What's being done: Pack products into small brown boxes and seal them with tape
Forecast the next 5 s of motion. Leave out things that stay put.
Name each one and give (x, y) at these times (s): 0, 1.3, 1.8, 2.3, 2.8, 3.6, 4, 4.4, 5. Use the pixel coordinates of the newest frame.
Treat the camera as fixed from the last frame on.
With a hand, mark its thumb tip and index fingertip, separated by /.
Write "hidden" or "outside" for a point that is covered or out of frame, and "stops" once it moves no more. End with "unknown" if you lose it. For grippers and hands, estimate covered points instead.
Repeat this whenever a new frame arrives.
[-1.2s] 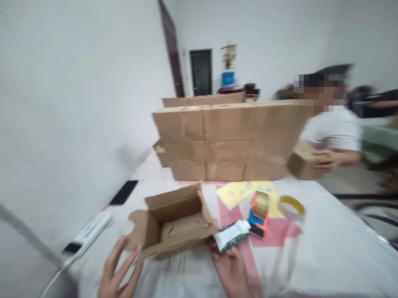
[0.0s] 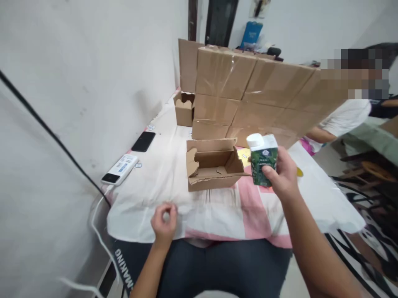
small brown cardboard box: (214, 166) (214, 166) (214, 166) (214, 166) (213, 163) (222, 167) (226, 176) (223, 174) (224, 161)
green and white drink carton: (263, 160) (205, 172) (197, 174) (206, 171) (206, 175) hidden hidden hidden hidden
orange and blue tape dispenser: (270, 169) (270, 169) (270, 169) (270, 169) (270, 169) (270, 169) (270, 169) (271, 169) (259, 172)
right hand: (259, 165)/(259, 150) (209, 171)/(205, 171) (155, 184)/(148, 172) (212, 172)/(206, 168) (213, 173)/(208, 172) (250, 176)/(240, 160) (246, 163)/(241, 154) (278, 169)/(282, 160) (270, 169)/(266, 168)

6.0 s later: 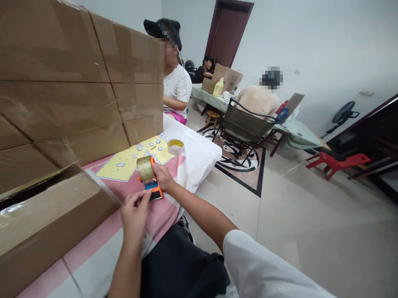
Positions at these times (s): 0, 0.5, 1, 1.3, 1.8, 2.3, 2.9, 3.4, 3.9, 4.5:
orange and blue tape dispenser: (149, 178) (152, 177) (152, 177) (153, 176) (155, 177) (155, 176) (158, 176) (159, 175) (158, 172) (157, 167)
strip of clear tape: hidden hidden (153, 205) (152, 198) (156, 203) (157, 215) (158, 202) (162, 192) (153, 198) (141, 202)
left hand: (149, 192)/(148, 191) (153, 200)/(152, 201) (153, 201)/(153, 203) (156, 202)/(155, 204) (160, 202)/(155, 200) (160, 207)/(154, 209) (157, 196)/(156, 202) (162, 190)/(163, 195) (153, 190)/(153, 195) (142, 199)/(129, 196)
right hand: (152, 165)/(152, 175) (157, 162)/(160, 171) (158, 161)/(156, 168) (161, 161)/(158, 163) (164, 160)/(163, 169) (161, 165)/(161, 172) (167, 158)/(164, 166) (168, 156)/(162, 160) unknown

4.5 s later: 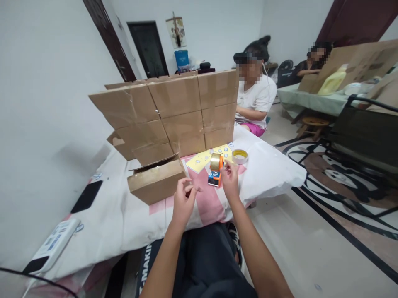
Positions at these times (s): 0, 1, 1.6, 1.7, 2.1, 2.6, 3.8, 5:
small brown cardboard box: (157, 180) (162, 180) (160, 180) (160, 177) (158, 177) (158, 176) (152, 189) (162, 185)
strip of clear tape: (197, 188) (160, 168) (168, 168) stops
small blue and white sticker: hidden hidden hidden hidden hidden (230, 144) (218, 189) (189, 179)
left hand: (197, 186)/(192, 181) (158, 186)/(154, 169) (165, 182)/(166, 171) (165, 182)/(166, 172) (166, 181)/(166, 168) (166, 182)/(166, 167) (165, 197)/(164, 181) (168, 194)/(167, 184)
right hand: (218, 168)/(219, 163) (162, 166)/(165, 167) (174, 153)/(181, 147) (191, 143)/(194, 142) (235, 145)/(235, 146) (230, 143)/(232, 143) (219, 190)/(220, 193) (190, 182)/(188, 181)

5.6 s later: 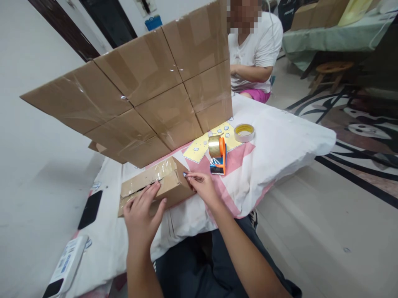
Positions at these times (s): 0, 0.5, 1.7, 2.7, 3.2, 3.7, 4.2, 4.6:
small brown cardboard box: (155, 187) (156, 187) (139, 198) (140, 199) (141, 194) (140, 192) (140, 193) (128, 169)
small blue and white sticker: (185, 175) (186, 174) (179, 190) (179, 192) (170, 201) hidden hidden hidden
left hand: (163, 197)/(161, 185) (165, 199)/(161, 185) (184, 197)/(159, 185) (179, 195)/(167, 192) (169, 201)/(147, 206) (165, 205)/(146, 205) (164, 203)/(148, 203) (168, 198)/(144, 210)
right hand: (187, 178)/(185, 176) (187, 178)/(184, 177) (190, 197)/(176, 192) (184, 195)/(177, 195) (170, 197)/(167, 179) (168, 202)/(165, 181) (167, 202)/(167, 190) (174, 193)/(179, 170)

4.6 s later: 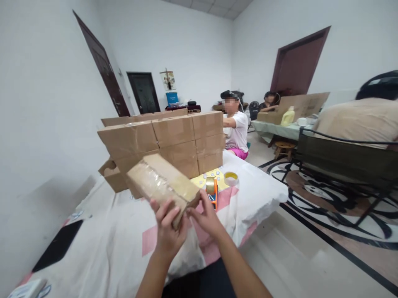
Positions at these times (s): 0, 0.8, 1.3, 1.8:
small brown cardboard box: (164, 187) (247, 160) (236, 157) (232, 151)
left hand: (183, 213)/(179, 210) (253, 169)/(250, 162) (242, 162)/(238, 158) (236, 156)/(232, 154)
right hand: (188, 210)/(192, 194) (250, 179)/(258, 170) (251, 183)/(253, 179) (254, 182)/(254, 181)

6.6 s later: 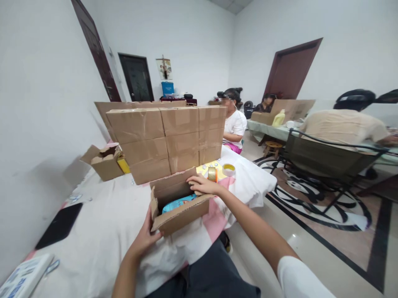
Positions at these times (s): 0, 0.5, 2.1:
left hand: (165, 227)/(152, 204) (159, 209)/(154, 198) (158, 212)/(161, 204)
right hand: (192, 188)/(187, 182) (197, 183)/(196, 176) (199, 185)/(199, 181)

